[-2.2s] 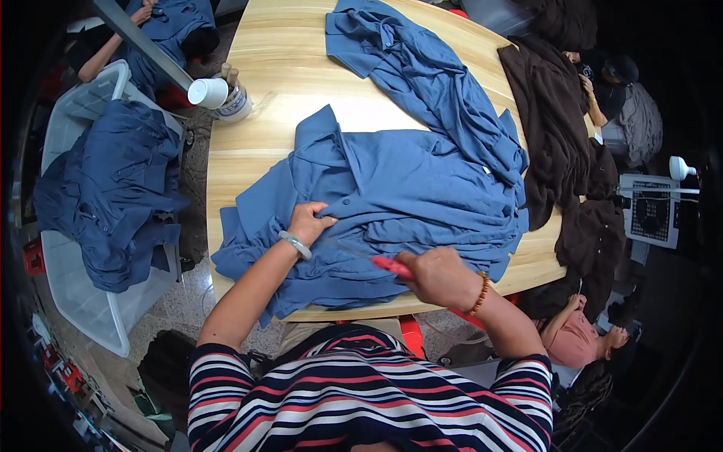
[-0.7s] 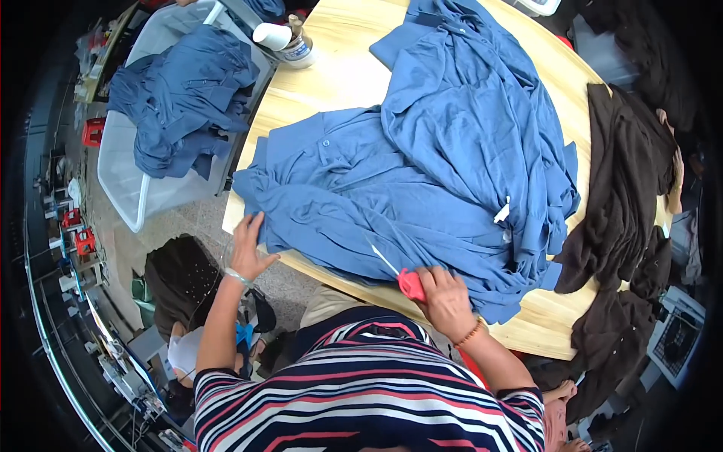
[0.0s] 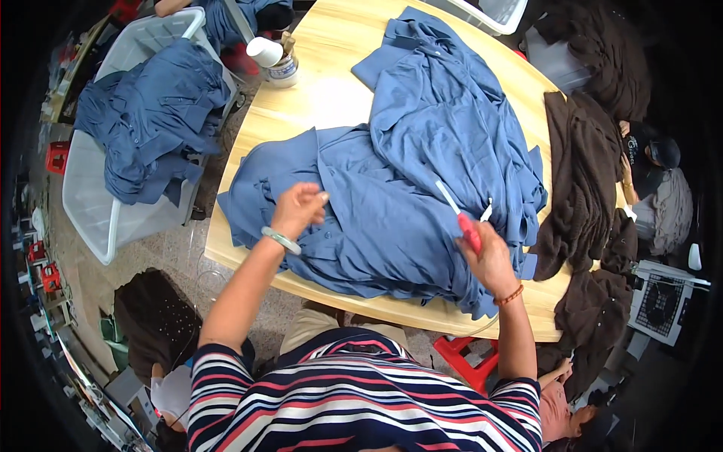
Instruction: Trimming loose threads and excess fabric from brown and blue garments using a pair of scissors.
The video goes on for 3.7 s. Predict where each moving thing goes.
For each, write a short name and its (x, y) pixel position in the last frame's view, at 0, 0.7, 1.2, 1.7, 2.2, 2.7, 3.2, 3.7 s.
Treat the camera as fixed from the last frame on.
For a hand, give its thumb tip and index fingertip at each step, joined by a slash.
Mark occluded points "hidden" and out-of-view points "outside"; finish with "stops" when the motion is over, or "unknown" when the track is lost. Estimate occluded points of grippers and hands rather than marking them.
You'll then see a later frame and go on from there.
red-handled thread trimmer: (465, 226) (375, 226) (403, 273) (374, 284) (346, 296) (350, 304) (387, 275) (500, 169)
blue polo shirt: (378, 220) (373, 213) (377, 220) (376, 218) (373, 225) (371, 217) (390, 210) (473, 106)
left hand: (324, 194)/(321, 191) (330, 204)/(330, 208) (325, 241)/(321, 233) (307, 231)/(308, 230) (308, 241)/(305, 242) (281, 274)/(277, 261) (296, 93)/(293, 93) (369, 98)/(357, 64)
right hand: (461, 243)/(468, 226) (382, 239)/(394, 228) (417, 288)/(419, 272) (390, 301)/(395, 286) (359, 309)/(366, 294) (362, 314)/(363, 300) (400, 285)/(395, 267) (500, 185)/(501, 165)

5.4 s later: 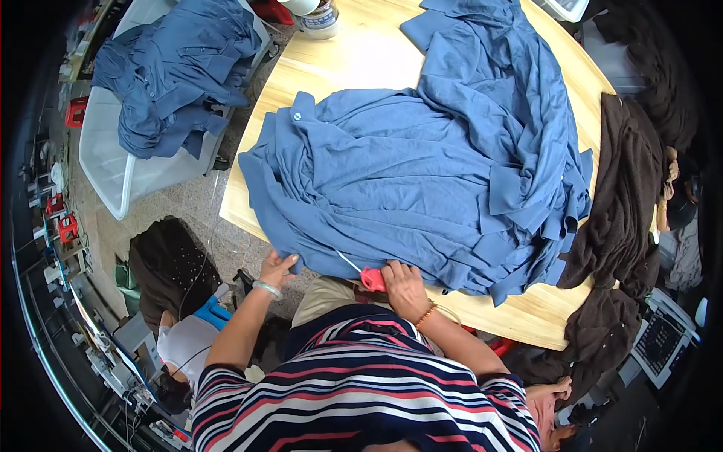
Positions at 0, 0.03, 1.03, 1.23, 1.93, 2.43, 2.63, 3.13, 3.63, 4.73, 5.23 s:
red-handled thread trimmer: (371, 278) (367, 277) (435, 243) (418, 210) (429, 251) (420, 242) (381, 225) (395, 256) (372, 274) (538, 187) (474, 197)
blue polo shirt: (384, 209) (382, 208) (413, 177) (410, 177) (386, 174) (388, 175) (389, 176) (379, 173) (383, 185) (521, 88) (504, 107)
blue polo shirt: hidden hidden hidden hidden hidden hidden hidden hidden hidden (419, 171) (388, 194)
left hand: (293, 254)/(286, 252) (293, 257)/(288, 255) (381, 197)/(386, 165) (381, 196)/(387, 165) (308, 172)/(310, 139) (354, 218)/(354, 193) (355, 216)/(357, 191) (323, 201)/(317, 177) (253, 169)/(242, 163) (330, 88)/(316, 60) (270, 238)/(269, 224)
right hand: (389, 285)/(388, 275) (385, 283)/(383, 272) (443, 260)/(453, 250) (420, 226)/(435, 220) (436, 265)/(438, 247) (423, 255)/(435, 246) (386, 238)/(401, 230) (404, 268)/(414, 253) (380, 286)/(382, 271) (535, 200)/(541, 169) (480, 212)/(478, 190)

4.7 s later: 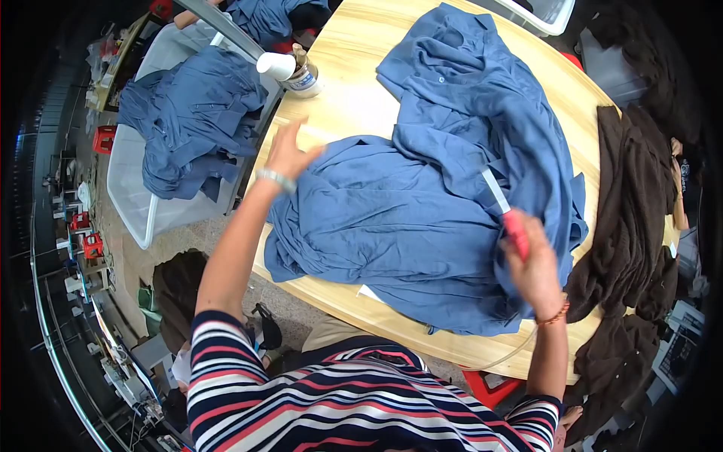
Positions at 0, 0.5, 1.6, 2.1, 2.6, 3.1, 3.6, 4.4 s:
red-handled thread trimmer: (513, 227) (451, 241) (390, 336) (419, 308) (394, 293) (405, 293) (396, 303) (392, 320)
blue polo shirt: (491, 124) (477, 147) stops
blue polo shirt: (390, 220) (361, 242) (392, 251) (390, 250) (387, 245) (394, 246) (400, 249) (380, 248)
left hand: (317, 145)/(305, 118) (266, 277)/(264, 265) (351, 286)/(346, 284) (354, 267)/(341, 262) (326, 255)/(325, 256) (331, 257)/(329, 254) (348, 285)/(342, 275) (290, 285)/(276, 283)
right hand: (511, 240)/(514, 208) (459, 256)/(455, 234) (397, 342)/(406, 332) (422, 321)/(421, 300) (399, 303)/(402, 289) (403, 305)/(413, 292) (396, 316)/(404, 300) (400, 329)/(405, 314)

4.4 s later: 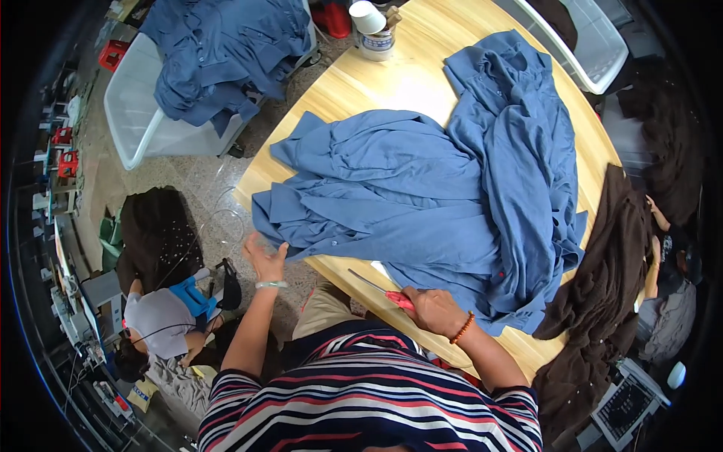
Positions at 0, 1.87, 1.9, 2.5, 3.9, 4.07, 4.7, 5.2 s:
red-handled thread trimmer: (396, 299) (489, 171) (484, 160) (481, 178) (471, 211) (460, 180) (470, 202) (469, 199)
blue polo shirt: (390, 226) (526, 123) stops
blue polo shirt: (384, 158) (395, 166) (395, 165) (421, 200) (441, 138) stops
left hand: (285, 244)/(271, 238) (311, 147)/(306, 134) (307, 145)/(301, 132) (355, 273)/(361, 267) (430, 163)/(435, 147) (431, 162)/(436, 148) (409, 160)/(413, 137) (417, 161)/(423, 142)
right hand: (404, 309)/(410, 295) (483, 189)/(487, 166) (476, 178)/(479, 156) (477, 196)/(477, 173) (466, 224)/(477, 216) (456, 190)/(469, 189) (466, 214)/(474, 204) (464, 210)/(474, 202)

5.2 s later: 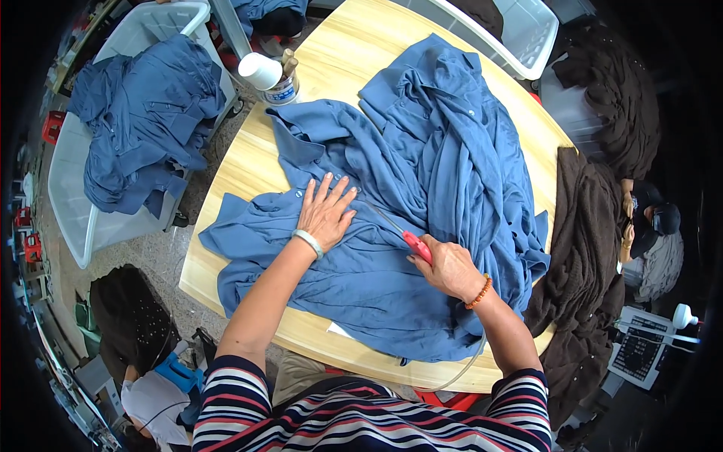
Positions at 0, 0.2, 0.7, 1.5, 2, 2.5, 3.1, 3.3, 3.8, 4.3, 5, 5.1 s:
red-handled thread trimmer: (415, 245) (391, 221) (410, 242) (392, 280) (320, 278) (371, 271) (391, 306) (398, 302) (365, 256) (385, 252) (378, 256) (376, 255)
blue polo shirt: (373, 181) (372, 177) (361, 178) (328, 181) stops
blue polo shirt: (361, 280) (361, 280) (361, 280) (352, 265) (359, 249) (350, 269) (359, 277) (358, 279) (358, 285) (347, 277) stops
left hand: (353, 213)/(355, 191) (353, 215)/(356, 195) (355, 208)/(357, 185) (310, 267)/(307, 244) (318, 267)/(318, 244) (305, 239)/(298, 228) (318, 268)/(322, 271) (325, 271)/(328, 280) (342, 303)/(339, 297) (307, 253)/(305, 237) (240, 248)/(238, 232) (305, 259)/(300, 231)
right hand: (411, 259)/(420, 246) (389, 235)/(404, 227) (406, 259)/(413, 243) (395, 294)/(395, 274) (329, 293)/(338, 276) (373, 287)/(378, 266) (397, 317)/(396, 301) (401, 317)/(404, 301) (363, 275)/(366, 259) (374, 267)/(378, 260) stops

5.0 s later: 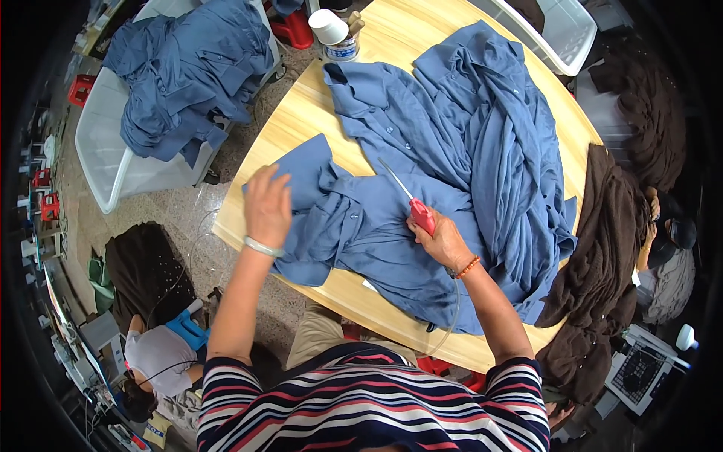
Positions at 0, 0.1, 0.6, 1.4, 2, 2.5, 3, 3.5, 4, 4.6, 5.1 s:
red-handled thread trimmer: (419, 214) (418, 213) (396, 240) (429, 193) (462, 197) (435, 248) (430, 248) (427, 248) (419, 238) (443, 223) (447, 231)
blue polo shirt: (384, 232) (384, 232) (395, 227) (433, 164) (486, 146) stops
blue polo shirt: hidden hidden hidden (404, 269) (397, 238) (395, 234) (395, 234) (384, 231) (392, 234) (393, 227) (391, 240)
left hand: (287, 189)/(288, 172) (350, 206)/(351, 177) (360, 227)/(360, 201) (412, 122)/(431, 113) (334, 229)/(336, 211) (364, 240)/(368, 213) (355, 233)/(359, 210) (289, 182)/(289, 174) (351, 208)/(355, 187) (330, 185)/(337, 173) (353, 209)/(363, 188)
right hand: (411, 225)/(415, 219) (412, 226)/(416, 220) (402, 256)/(412, 245) (430, 218)/(438, 209) (458, 214)/(462, 193) (436, 262)/(437, 242) (433, 263)/(438, 248) (431, 261)/(430, 241) (424, 251)/(428, 236) (442, 239)/(447, 222) (448, 247)/(452, 229)

